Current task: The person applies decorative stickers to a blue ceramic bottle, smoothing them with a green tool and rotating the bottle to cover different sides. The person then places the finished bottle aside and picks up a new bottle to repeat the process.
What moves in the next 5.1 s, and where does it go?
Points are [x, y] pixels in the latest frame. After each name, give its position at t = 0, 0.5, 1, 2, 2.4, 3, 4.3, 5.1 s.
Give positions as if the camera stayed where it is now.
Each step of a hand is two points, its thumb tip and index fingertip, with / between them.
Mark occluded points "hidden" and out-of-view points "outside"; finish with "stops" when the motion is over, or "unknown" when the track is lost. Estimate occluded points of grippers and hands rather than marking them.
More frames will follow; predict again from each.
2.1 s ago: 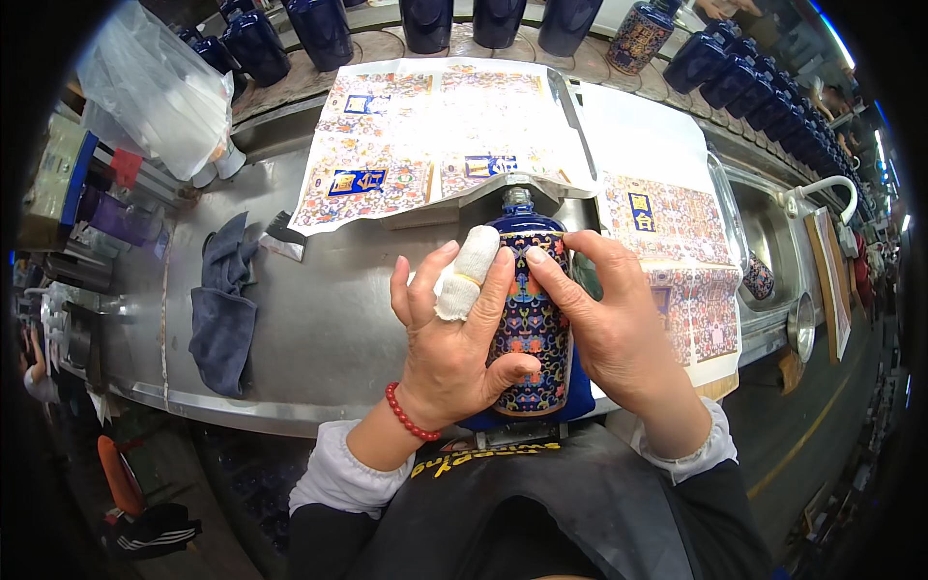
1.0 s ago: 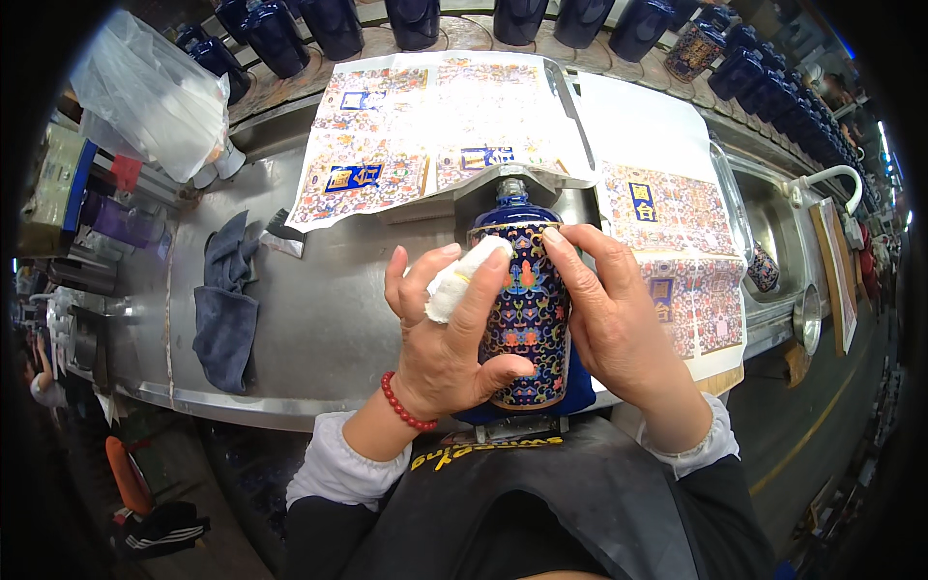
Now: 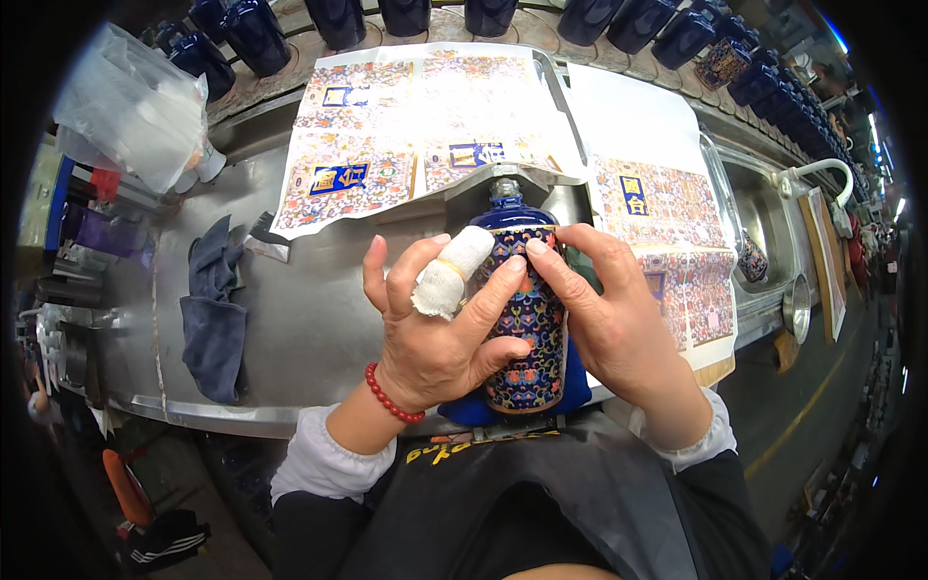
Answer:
left hand: [537, 350]/[511, 265] [532, 364]/[491, 255] [536, 389]/[492, 263] [527, 388]/[492, 287] [529, 383]/[498, 292] [532, 389]/[502, 287] [530, 418]/[500, 313] [551, 421]/[537, 307]
right hand: [566, 298]/[537, 246] [566, 296]/[531, 252] [579, 313]/[532, 274] [570, 332]/[534, 288] [570, 331]/[535, 287] [577, 330]/[544, 282] [575, 348]/[542, 302] [580, 348]/[558, 294]

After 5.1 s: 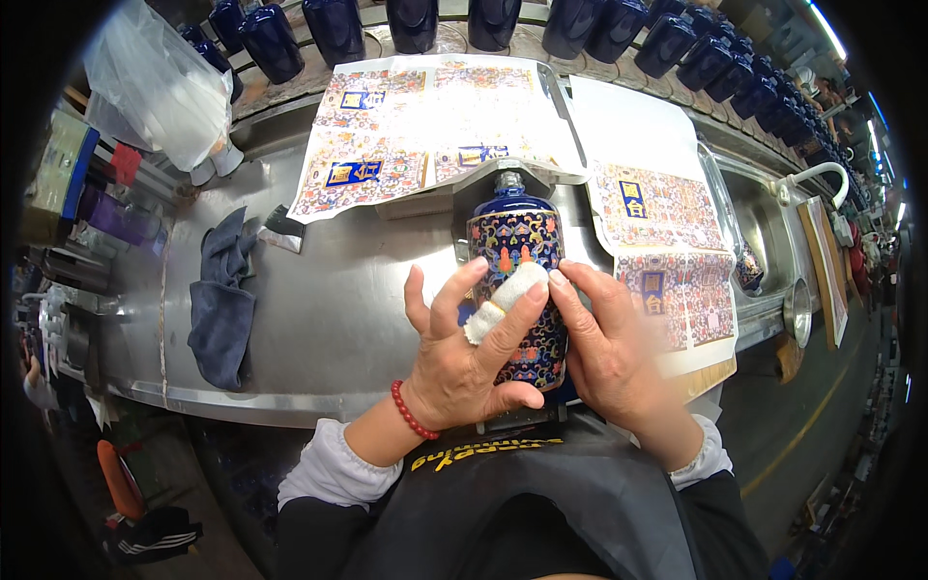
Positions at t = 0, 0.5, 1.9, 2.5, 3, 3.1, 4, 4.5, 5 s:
green plastic scraper: [579, 283] [579, 283] [579, 283] [557, 268] [589, 285] [589, 282] [585, 280] [586, 275] [578, 246]
left hand: [550, 402]/[536, 292] [542, 361]/[520, 250] [539, 373]/[494, 232] [522, 384]/[473, 301] [543, 412]/[507, 279] [543, 410]/[509, 280] [540, 393]/[508, 273] [543, 399]/[531, 281] [549, 443]/[554, 362]
right hand: [578, 335]/[555, 277] [577, 326]/[557, 268] [554, 320]/[540, 264] [545, 290]/[528, 256] [590, 280]/[584, 265] [588, 284]/[582, 268] [583, 277]/[584, 264] [586, 273]/[586, 252] [575, 273]/[568, 248]

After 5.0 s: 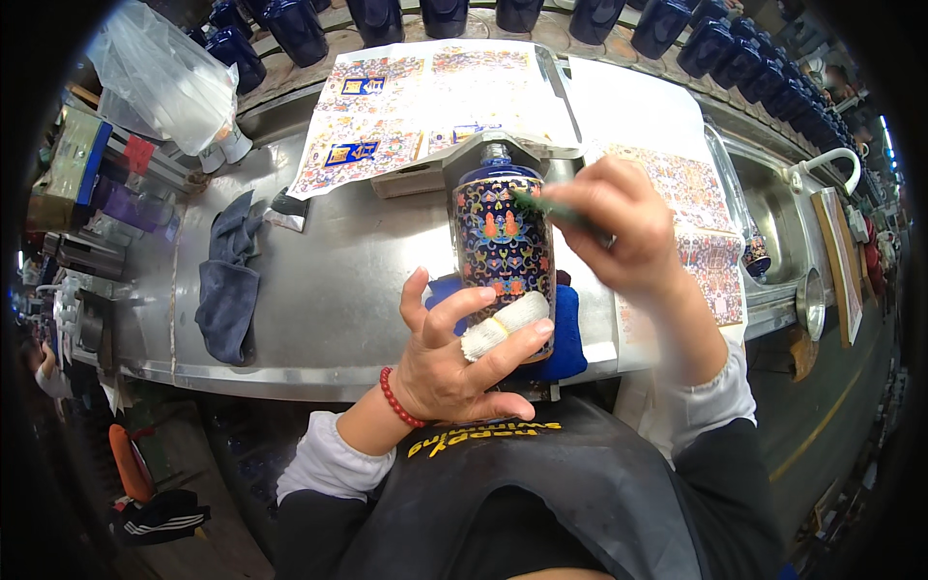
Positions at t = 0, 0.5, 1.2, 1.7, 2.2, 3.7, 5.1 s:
green plastic scraper: [558, 212] [559, 270] [561, 310] [529, 375] [534, 308] hidden hidden
left hand: [533, 418]/[539, 333] [517, 402]/[490, 303] [517, 375]/[459, 270] [521, 357]/[467, 264] [519, 364]/[452, 262] [508, 387]/[503, 347] [509, 319]/[454, 244]
right hand: [555, 238]/[543, 210] [567, 287]/[552, 268] [552, 318]/[532, 302] [557, 375]/[526, 366] [561, 331]/[548, 310] [531, 327]/[545, 304] [528, 317]/[545, 296]

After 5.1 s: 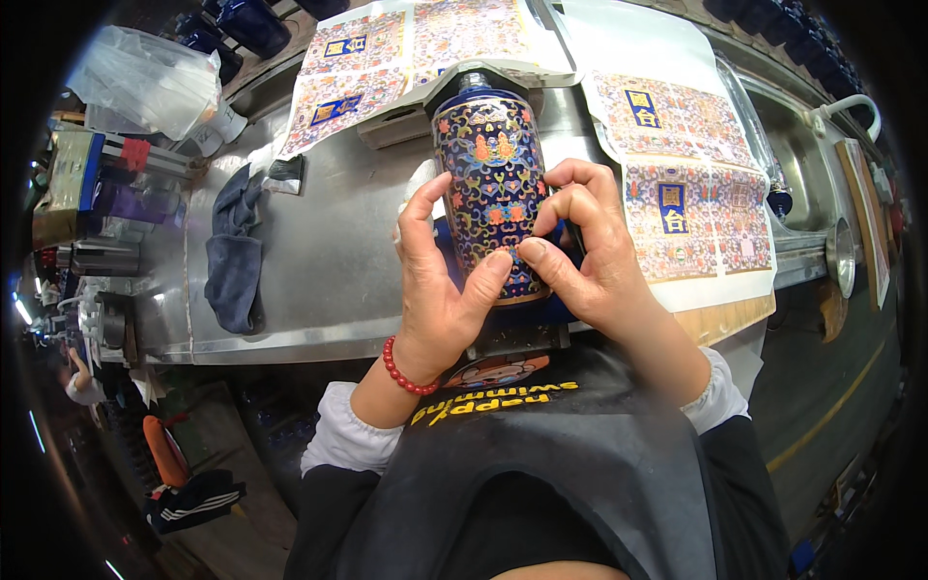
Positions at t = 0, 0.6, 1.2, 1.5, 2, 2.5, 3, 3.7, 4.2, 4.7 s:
green plastic scraper: hidden hidden hidden hidden hidden hidden hidden [533, 285] [566, 187] [545, 281]
left hand: [505, 255]/[441, 180] [504, 253]/[443, 173] [497, 247]/[444, 169] [489, 239]/[439, 167] [500, 258]/[442, 171] [496, 259]/[436, 169] [525, 348]/[513, 267] [485, 295]/[432, 219] [511, 297]/[440, 205] [511, 299]/[443, 210]
right hand: [525, 252]/[543, 228] [523, 248]/[546, 226] [525, 245]/[544, 224] [522, 244]/[544, 220] [516, 261]/[546, 222] [519, 265]/[546, 221] [543, 248]/[545, 196] [570, 308]/[560, 287] [560, 224]/[553, 193] [537, 273]/[522, 255]

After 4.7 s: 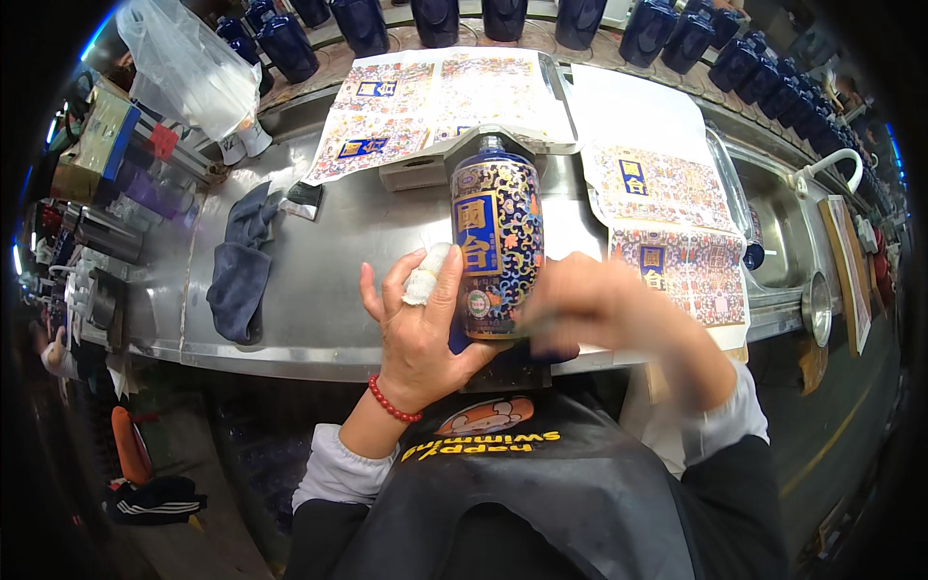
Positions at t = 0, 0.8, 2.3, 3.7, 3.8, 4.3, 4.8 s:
green plastic scraper: [536, 319] [495, 299] [589, 316] [525, 388] [525, 384] [572, 296] [569, 292]
left hand: [502, 339]/[452, 253] [509, 348]/[454, 255] [498, 357]/[443, 246] [507, 339]/[442, 239] [509, 340]/[445, 239] [493, 353]/[495, 262] [483, 364]/[493, 301]
right hand: [529, 312]/[519, 295] [530, 294]/[515, 287] [579, 326]/[583, 311] [543, 396]/[527, 376] [544, 373]/[534, 347] [559, 305]/[562, 288] [562, 302]/[564, 285]

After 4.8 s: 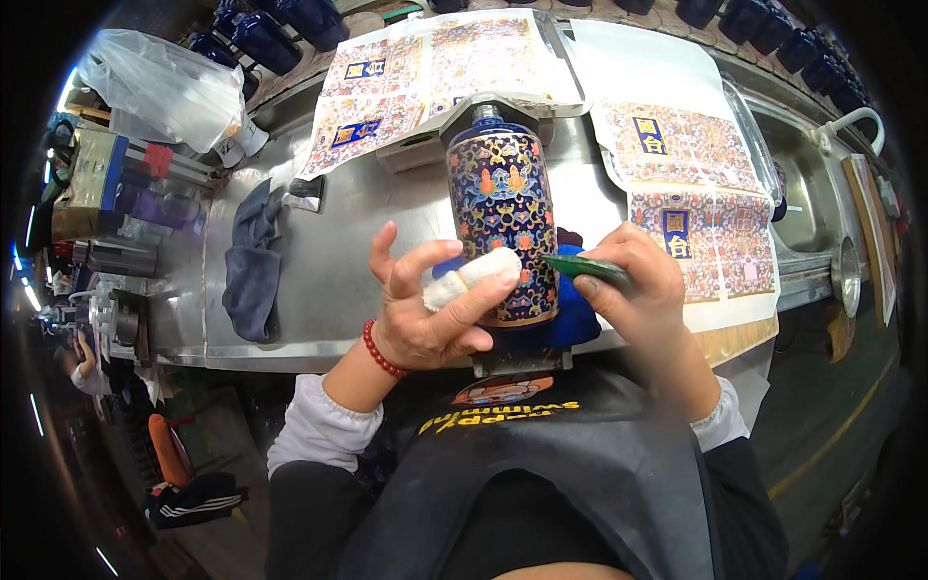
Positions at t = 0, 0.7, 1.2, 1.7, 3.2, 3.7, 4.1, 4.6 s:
green plastic scraper: [586, 270] [596, 265] [573, 261] [573, 261] [580, 250] stops
left hand: [498, 353]/[505, 283] [507, 368]/[513, 305] [509, 329]/[498, 264] [510, 333]/[501, 266] [494, 336]/[489, 254] [510, 356]/[515, 274] [495, 303]/[486, 219] [499, 312]/[488, 220]
right hand: [579, 281]/[581, 263] [585, 274]/[588, 259] [565, 293]/[540, 250] [562, 294]/[531, 252] [574, 244]/[575, 232] stops

